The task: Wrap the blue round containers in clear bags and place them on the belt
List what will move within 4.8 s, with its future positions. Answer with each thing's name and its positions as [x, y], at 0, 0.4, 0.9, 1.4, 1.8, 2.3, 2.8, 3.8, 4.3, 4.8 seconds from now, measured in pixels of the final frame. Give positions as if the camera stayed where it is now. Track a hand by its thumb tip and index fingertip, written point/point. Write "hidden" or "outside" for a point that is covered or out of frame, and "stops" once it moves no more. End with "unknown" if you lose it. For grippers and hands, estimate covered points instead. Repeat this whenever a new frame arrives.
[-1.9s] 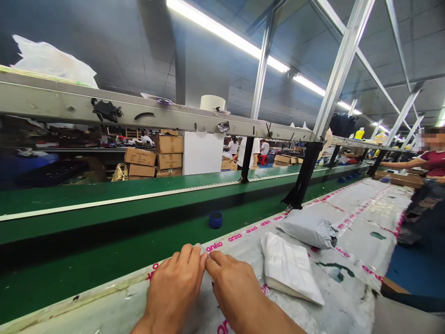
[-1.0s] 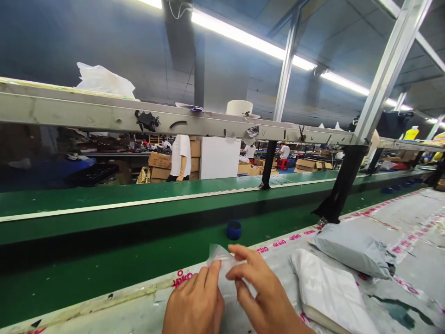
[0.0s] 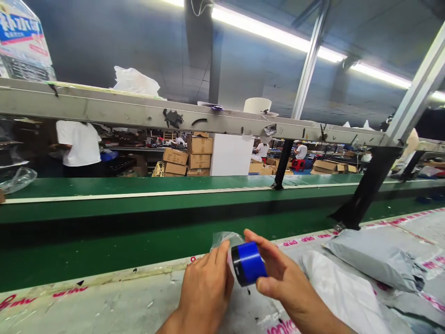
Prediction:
blue round container: [248, 263] [245, 255] [254, 251] [228, 262] [229, 263] [228, 273] [234, 285] [241, 293] [238, 307] [240, 300]
clear plastic bag: [228, 250] [227, 247] [241, 256] [227, 264] [228, 264] [234, 273] [232, 286] [240, 290] [237, 308] [241, 300]
left hand: [217, 266]/[229, 243] [221, 268]/[233, 244] [223, 266]/[221, 236] [249, 277]/[239, 253] [248, 288]/[235, 257] [245, 292]/[235, 265] [251, 310]/[241, 282] [256, 321]/[251, 276] [246, 278]/[249, 302] [245, 267]/[250, 263]
right hand: [262, 279]/[250, 237] [244, 267]/[248, 237] [254, 261]/[256, 234] [243, 263]/[237, 245] [249, 271]/[242, 273] [256, 272]/[252, 268] [235, 279]/[233, 287] [254, 263]/[248, 264] [255, 276]/[253, 272] [235, 308]/[233, 283]

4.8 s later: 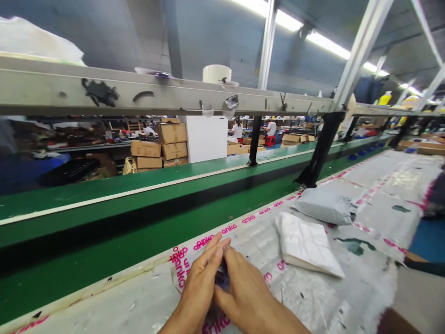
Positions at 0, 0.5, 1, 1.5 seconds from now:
blue round container: [222, 276] [230, 268] [228, 259] [226, 262]
clear plastic bag: [222, 276] [230, 266] [230, 260] [229, 265]
left hand: [222, 246]/[228, 240] [211, 240]/[216, 234] [234, 256]/[229, 245] [238, 262]/[227, 248]
right hand: [218, 284]/[214, 262] [234, 239]/[221, 253] [248, 232]/[236, 227] [236, 240]/[240, 252]

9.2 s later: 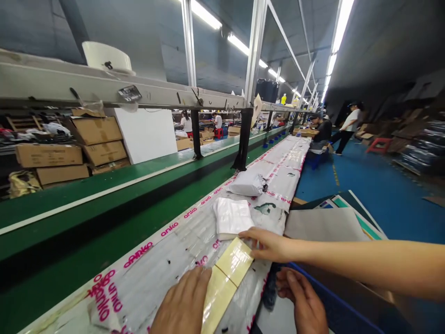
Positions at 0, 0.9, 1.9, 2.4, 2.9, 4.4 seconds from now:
bundle of yellow sticker sheets: hidden [226, 277] [226, 276] [217, 261] [207, 243] [163, 244]
right hand: [289, 273]/[282, 274] [259, 291]/[254, 293] [257, 287]/[251, 292] unknown

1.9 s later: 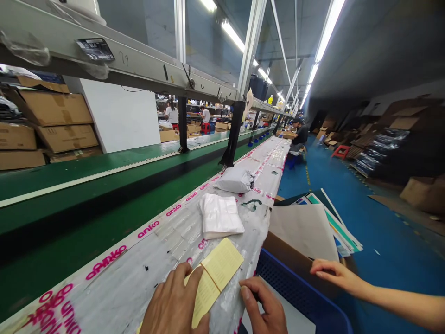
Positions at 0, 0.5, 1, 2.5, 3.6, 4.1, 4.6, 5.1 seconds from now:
bundle of yellow sticker sheets: [211, 278] [203, 263] [193, 245] [137, 250] [128, 249] [126, 258] [125, 263] [125, 266]

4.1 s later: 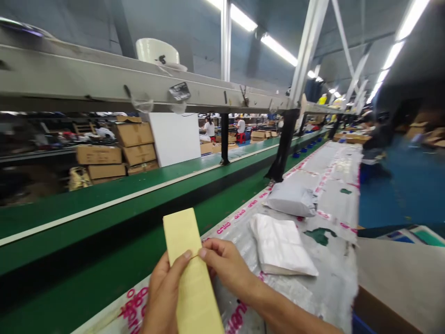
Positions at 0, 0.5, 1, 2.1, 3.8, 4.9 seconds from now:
bundle of yellow sticker sheets: [191, 276] [190, 281] [190, 285] [197, 286] [207, 276] [201, 291]
left hand: [195, 251]/[190, 247] [192, 252]/[192, 252] [195, 253]/[192, 248] [206, 260]/[203, 248] [209, 263]/[201, 247] [208, 262]/[206, 257]
right hand: [196, 251]/[200, 260] [195, 253]/[196, 259] [200, 256]/[192, 247] [207, 241]/[210, 221] [221, 231]/[213, 230] [209, 235]/[208, 236]

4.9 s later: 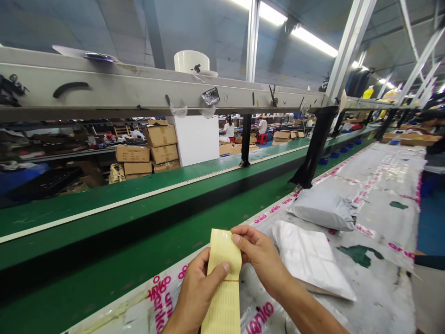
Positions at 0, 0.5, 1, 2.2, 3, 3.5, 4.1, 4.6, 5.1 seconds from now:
bundle of yellow sticker sheets: [224, 286] [218, 286] stops
left hand: [231, 260]/[228, 255] [229, 256]/[228, 259] [224, 253]/[222, 250] [225, 254]/[225, 246] stops
right hand: [232, 233]/[231, 235] [232, 243]/[227, 243] [230, 252]/[221, 247] [228, 254]/[222, 255] [229, 248]/[225, 255] [228, 254]/[222, 255] [231, 248]/[227, 256] [229, 252]/[225, 257] [232, 249]/[230, 257]

